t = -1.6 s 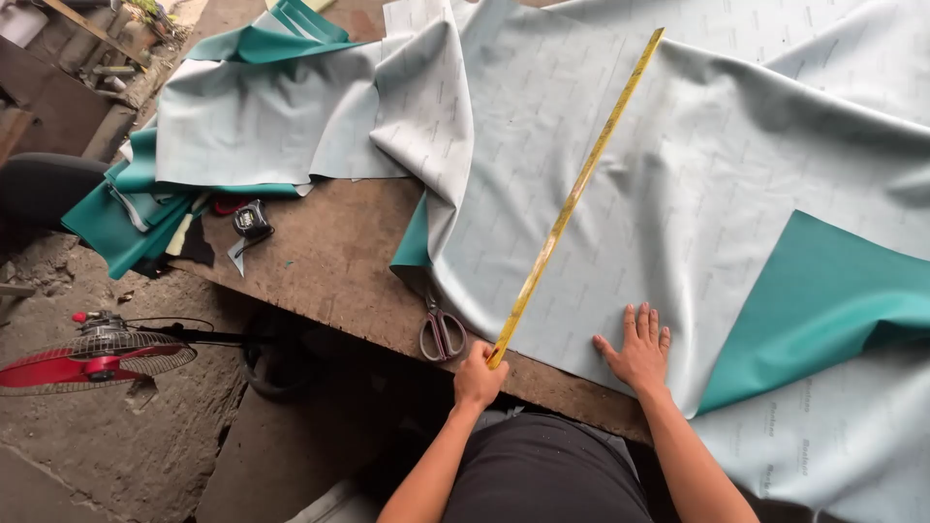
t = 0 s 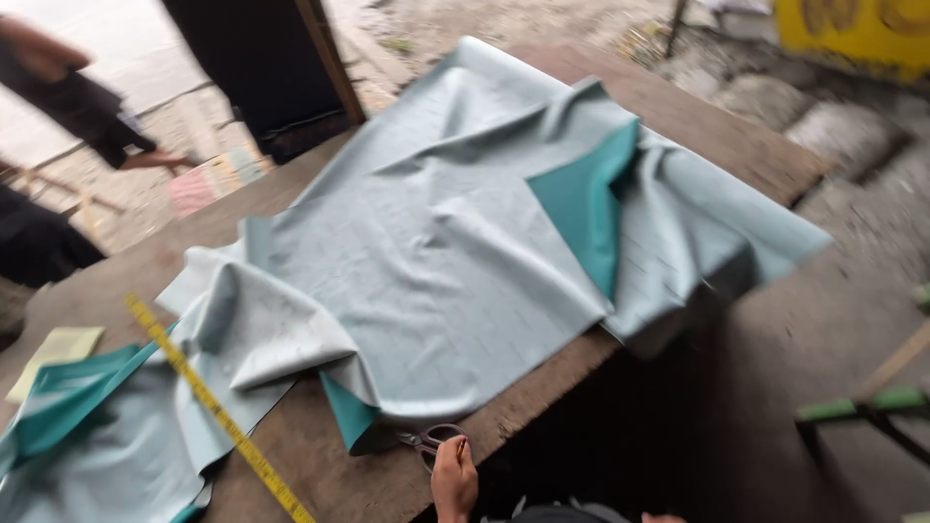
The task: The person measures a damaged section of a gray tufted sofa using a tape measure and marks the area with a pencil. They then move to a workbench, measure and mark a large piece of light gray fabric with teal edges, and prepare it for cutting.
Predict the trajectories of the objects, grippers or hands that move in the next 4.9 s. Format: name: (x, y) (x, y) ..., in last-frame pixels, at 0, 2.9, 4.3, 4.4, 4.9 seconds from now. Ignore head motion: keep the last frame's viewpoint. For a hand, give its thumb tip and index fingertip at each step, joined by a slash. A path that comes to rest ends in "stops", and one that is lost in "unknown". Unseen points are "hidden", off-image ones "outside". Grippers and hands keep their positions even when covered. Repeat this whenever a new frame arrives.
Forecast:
left hand: (464, 447)/(465, 439) (392, 406)/(373, 392) outside outside outside
right hand: (639, 506)/(644, 511) (598, 496)/(605, 491) outside outside outside

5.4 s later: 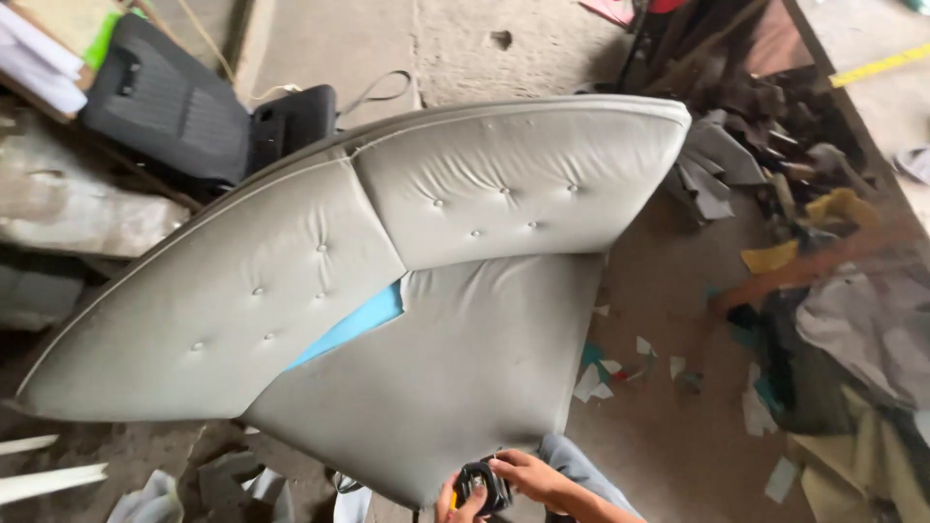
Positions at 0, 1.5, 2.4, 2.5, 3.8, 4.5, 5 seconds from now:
black tape measure with green blade: (481, 488) (428, 403) (444, 405) (444, 405) (447, 419) stops
yellow pencil: (453, 498) (417, 414) (422, 424) (423, 423) (392, 390) stops
left hand: (482, 487)/(460, 473) (423, 411)/(417, 400) (430, 421)/(424, 415) (430, 420)/(425, 413) (396, 383)/(392, 379) stops
right hand: (496, 464)/(495, 465) (531, 398)/(561, 382) (564, 397)/(582, 390) (564, 398)/(582, 389) (453, 350)/(455, 328) (408, 291)/(410, 271) (403, 285)/(413, 272)

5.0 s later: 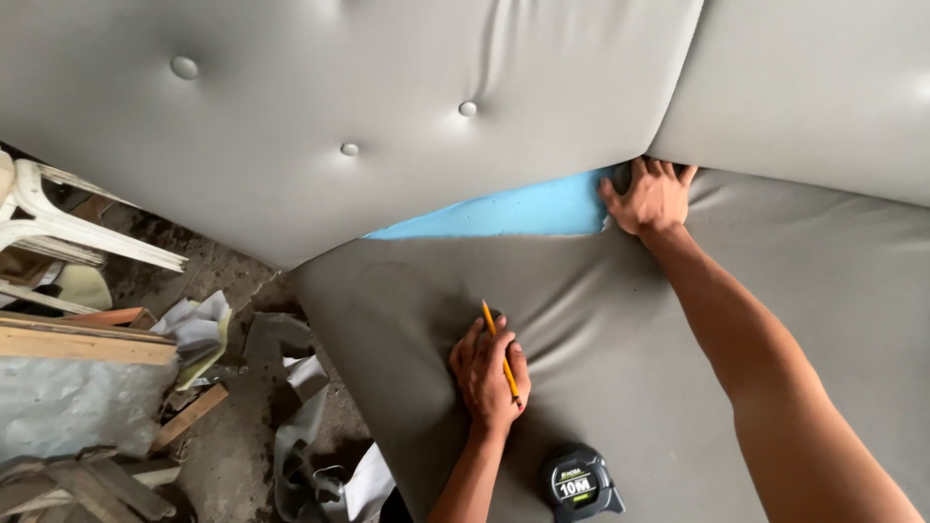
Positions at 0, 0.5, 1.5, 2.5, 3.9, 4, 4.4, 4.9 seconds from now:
yellow pencil: (501, 353) (504, 359) (598, 180) (599, 168) (597, 164) (597, 166) (593, 165) (586, 166)
left hand: (513, 344)/(514, 334) (510, 348)/(517, 338) (621, 178)/(623, 173) (616, 164)/(622, 166) (612, 163)/(617, 167) (613, 163)/(618, 167) (612, 162)/(618, 165) (607, 166)/(613, 172)
right hand: (605, 180)/(634, 165) (614, 192)/(630, 165) (634, 220)/(645, 188) (638, 180)/(642, 159) stops

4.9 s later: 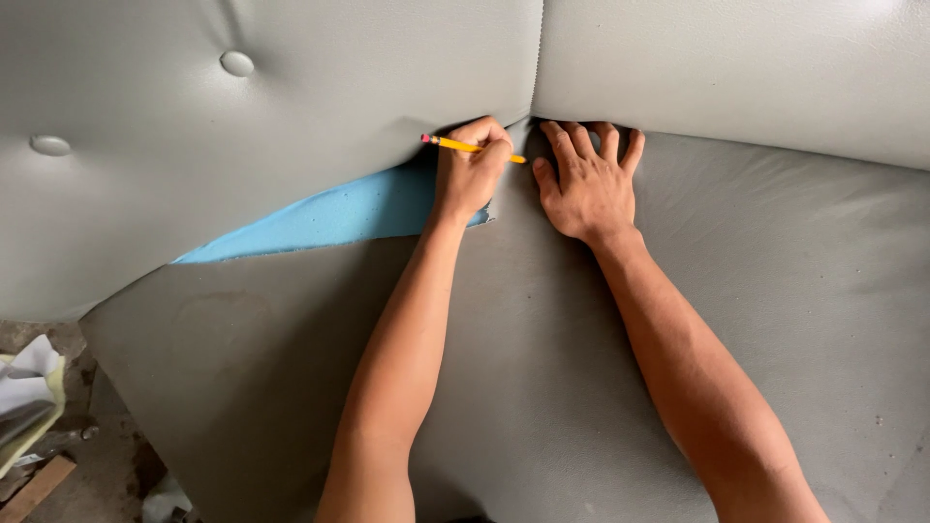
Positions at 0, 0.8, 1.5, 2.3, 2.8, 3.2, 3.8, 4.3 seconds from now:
black tape measure with green blade: outside outside (497, 522) outside outside outside outside outside
yellow pencil: (474, 148) outside outside outside outside outside outside outside
left hand: (502, 147)/(510, 153) outside outside outside outside outside outside outside
right hand: (539, 160)/(548, 128) (538, 206)/(552, 156) outside outside outside outside outside outside

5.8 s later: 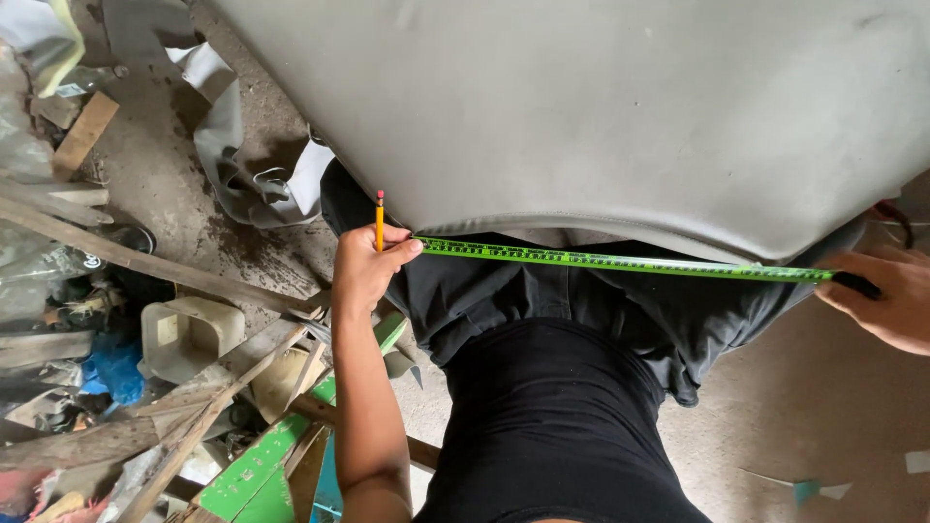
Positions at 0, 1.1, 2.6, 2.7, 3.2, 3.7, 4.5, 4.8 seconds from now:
black tape measure with green blade: (857, 285) (836, 288) (827, 286) (827, 286) (828, 284) (830, 287) (827, 284) (814, 281)
yellow pencil: (379, 227) (374, 222) (377, 222) (377, 222) (378, 220) (379, 220) (383, 224) (342, 207)
left hand: (420, 243)/(411, 238) (417, 237)/(408, 230) (416, 237)/(408, 231) (416, 236)/(409, 232) (414, 232)/(411, 236) (412, 229)/(410, 237) (411, 239)/(410, 239) (368, 201)/(388, 202)
right hand: (819, 284)/(818, 276) (788, 286)/(783, 265) (784, 278)/(772, 265) (783, 278)/(773, 266) (785, 277)/(774, 265) (788, 278)/(773, 267) (782, 276)/(775, 266) (781, 275)/(772, 266)

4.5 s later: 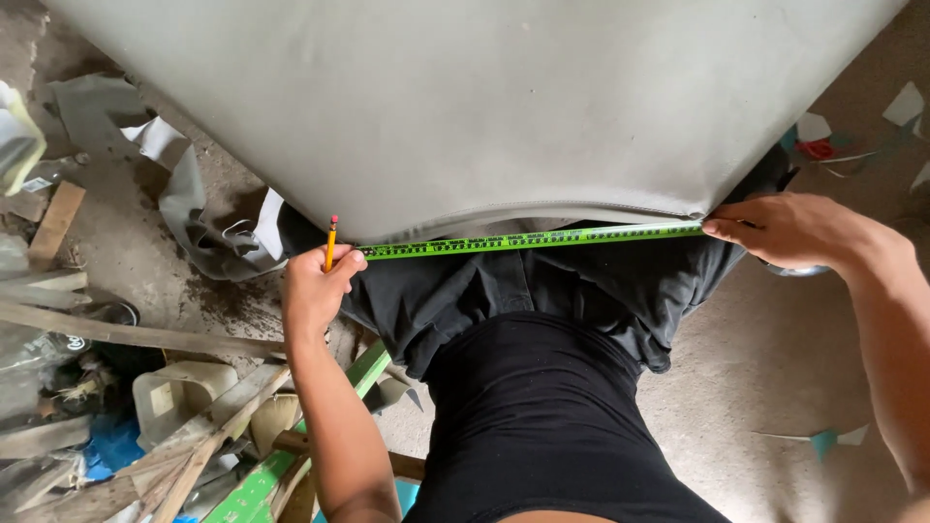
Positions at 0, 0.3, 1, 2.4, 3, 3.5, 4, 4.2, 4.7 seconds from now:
yellow pencil: (330, 250) (277, 238) (445, 230) (456, 225) (458, 225) (457, 223) stops
left hand: (359, 259)/(360, 260) (300, 228)/(325, 226) (462, 223)/(469, 227) (468, 219)/(474, 223) stops

